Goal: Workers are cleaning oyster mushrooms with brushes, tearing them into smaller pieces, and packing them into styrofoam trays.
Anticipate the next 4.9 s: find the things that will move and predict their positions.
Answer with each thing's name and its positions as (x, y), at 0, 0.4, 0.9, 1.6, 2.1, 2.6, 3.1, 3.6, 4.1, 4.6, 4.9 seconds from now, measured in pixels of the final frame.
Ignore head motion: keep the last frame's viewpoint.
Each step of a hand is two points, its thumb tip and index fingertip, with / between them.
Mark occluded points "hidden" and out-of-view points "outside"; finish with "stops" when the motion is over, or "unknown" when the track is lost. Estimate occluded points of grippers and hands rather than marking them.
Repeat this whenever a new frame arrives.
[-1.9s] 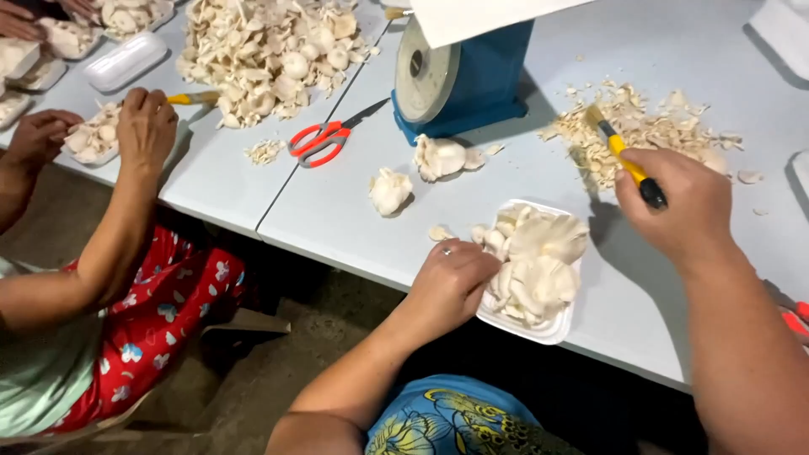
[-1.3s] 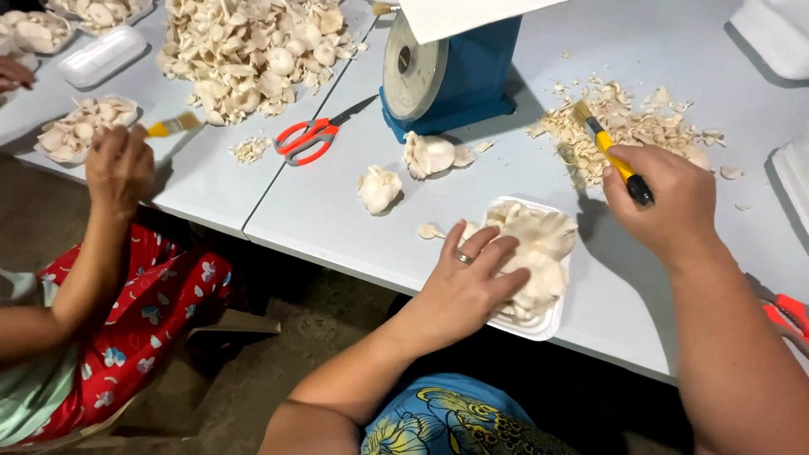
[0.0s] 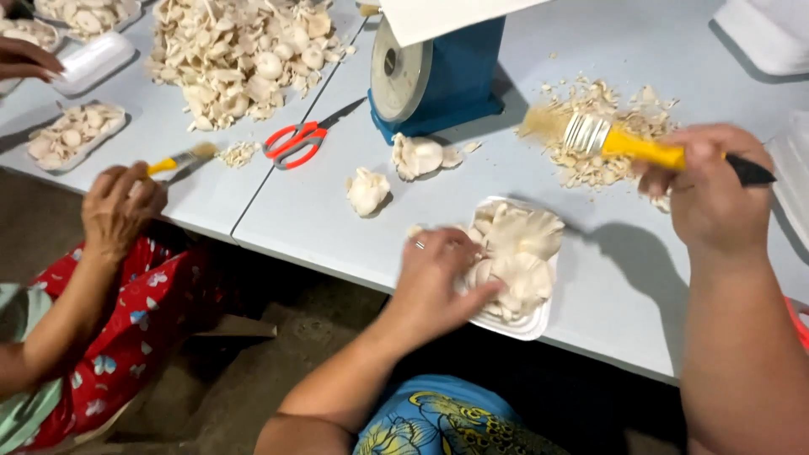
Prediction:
yellow-handled paintbrush: (638, 147) (606, 150) (602, 152) (599, 155) stops
left hand: (502, 286)/(482, 251) (437, 247)/(445, 237) (475, 264)/(481, 256) (464, 279)/(462, 255) (450, 271)/(455, 254) (453, 293)/(461, 279) (466, 296)/(467, 276) (429, 264)/(434, 252) (434, 234)/(441, 218) (460, 262)/(465, 258) (448, 264)/(469, 257)
right hand: (689, 145)/(663, 147) (606, 166)/(603, 156) (602, 165)/(599, 157) (599, 168)/(596, 159) stops

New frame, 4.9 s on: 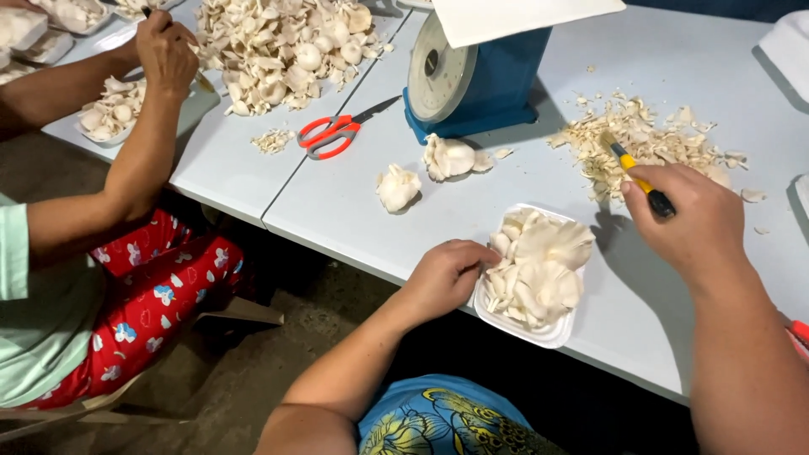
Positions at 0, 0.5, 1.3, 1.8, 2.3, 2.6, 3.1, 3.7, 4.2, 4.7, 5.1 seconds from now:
left hand: (477, 265)/(498, 261) (496, 264)/(499, 243) (493, 258)/(507, 240) (487, 254)/(504, 230) (495, 258)/(510, 234) (493, 258)/(509, 235) (485, 255)/(500, 228) (482, 254)/(487, 221) (485, 279)/(486, 262) (487, 281)/(504, 270) (483, 266)/(496, 250)
right hand: (635, 184)/(631, 177) (631, 184)/(627, 174) (615, 186)/(618, 172) (610, 184)/(617, 169) (615, 181)/(618, 167) (616, 182)/(617, 170) (620, 180)/(621, 173) (628, 182)/(626, 173) (632, 183)/(632, 174) (627, 179)/(628, 171) (621, 177)/(628, 165)

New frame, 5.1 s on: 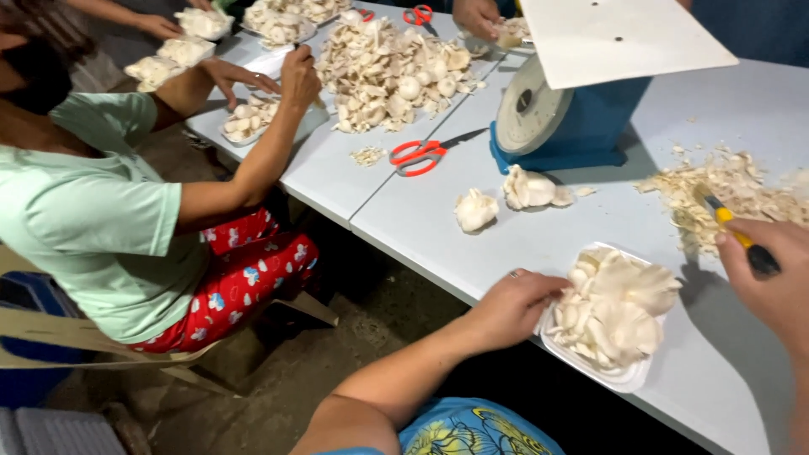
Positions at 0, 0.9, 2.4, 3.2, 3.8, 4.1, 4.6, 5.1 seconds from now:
yellow-handled paintbrush: (733, 226) (723, 229) (752, 209) (699, 225) (712, 214) (683, 219) (707, 216) (712, 214)
single white oyster mushroom: (562, 197) hidden (606, 163) (605, 162) (599, 158) (601, 159) (594, 156) (596, 155)
left hand: (555, 299)/(571, 285) (554, 196)/(560, 197) (591, 180)/(602, 176) (603, 184)/(609, 171) (603, 177)/(605, 162) (604, 179)/(606, 163) (599, 171)/(599, 158) (598, 170)/(601, 156)
right hand: (720, 233)/(730, 221) (724, 243)/(718, 232) (780, 221)/(764, 213) (727, 235)/(714, 226) (720, 234)/(720, 220) (700, 243)/(694, 226) (714, 235)/(712, 219) (723, 233)/(721, 220)

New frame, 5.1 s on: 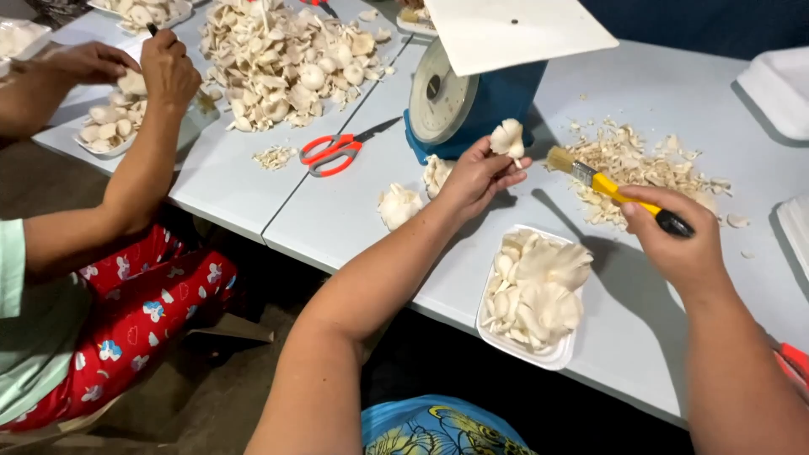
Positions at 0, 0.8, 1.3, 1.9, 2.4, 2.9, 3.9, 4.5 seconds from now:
yellow-handled paintbrush: (614, 190) (602, 193) (601, 194) (596, 197) (631, 179) (645, 174) (639, 182) (642, 187)
single white oyster mushroom: (508, 139) (545, 150) (546, 147) (542, 153) (533, 150) (535, 149) (526, 264) (533, 275)
left hand: (512, 154)/(513, 139) (529, 180)/(539, 164) (523, 177)/(537, 160) (526, 182)/(538, 166) (522, 173)/(530, 154) (523, 168)/(522, 160) (510, 274)/(522, 258) (515, 290)/(514, 276)
right hand: (625, 206)/(622, 195) (618, 207)/(611, 198) (617, 210)/(610, 198) (613, 214)/(605, 199) (654, 197)/(644, 184) (659, 187)/(656, 179) (646, 199)/(645, 187) (647, 204)/(646, 191)

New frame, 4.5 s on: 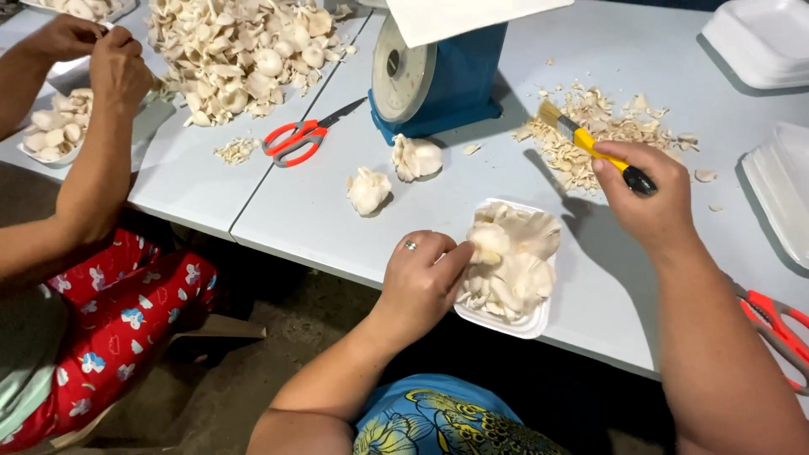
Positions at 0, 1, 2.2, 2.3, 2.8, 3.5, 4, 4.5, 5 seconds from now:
single white oyster mushroom: (488, 243) (504, 227) (506, 217) (506, 216) (513, 226) stops
round white oyster mushroom cluster: (368, 191) (368, 191) (368, 191) (368, 191) (368, 191) (368, 191) (368, 191) (368, 191) (381, 178)
left hand: (472, 259)/(469, 246) (479, 250)/(490, 247) (481, 249)/(483, 253) (485, 248)/(487, 249) (486, 254)/(487, 259) (505, 269)/(511, 253) (420, 196)/(439, 179) (347, 147)/(357, 139) (353, 170)/(363, 169)
right hand: (599, 162)/(597, 149) (588, 164)/(588, 150) (583, 159)/(584, 145) (581, 161)/(584, 145) stops

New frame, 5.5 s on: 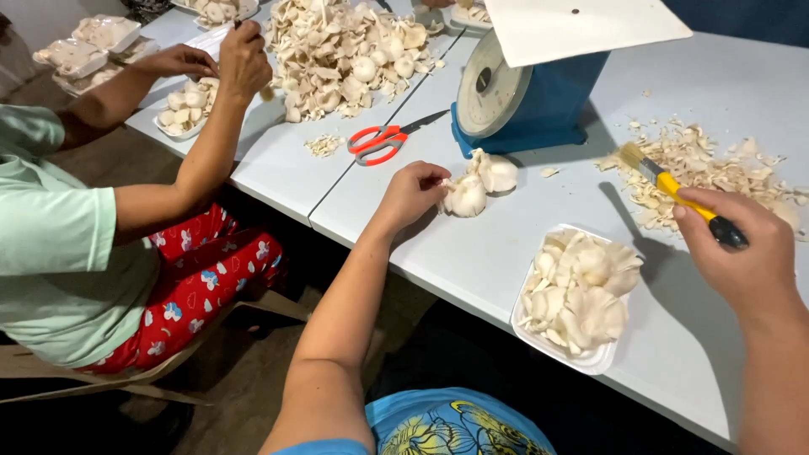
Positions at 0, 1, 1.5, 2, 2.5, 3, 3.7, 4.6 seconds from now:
yellow-handled paintbrush: (676, 191) (677, 189) (718, 327) (688, 339) stops
round white oyster mushroom cluster: (464, 195) (416, 181) (569, 164) (653, 173) (644, 180) (640, 186) (634, 195) (624, 202)
red and grey scissors: hidden hidden outside outside outside (717, 220) (691, 210) (675, 225)
left hand: (443, 187)/(450, 180) (403, 151)/(412, 152) (576, 168)/(574, 135) (668, 183)/(669, 161) (668, 178)/(680, 164) (664, 181)/(672, 163) (652, 187)/(657, 179) (638, 188)/(644, 184)
right hand: (682, 211)/(684, 196) (685, 207)/(686, 195) (712, 375)/(710, 347) outside outside (666, 257)/(734, 242) (652, 241)/(693, 267) (667, 264)/(686, 280)

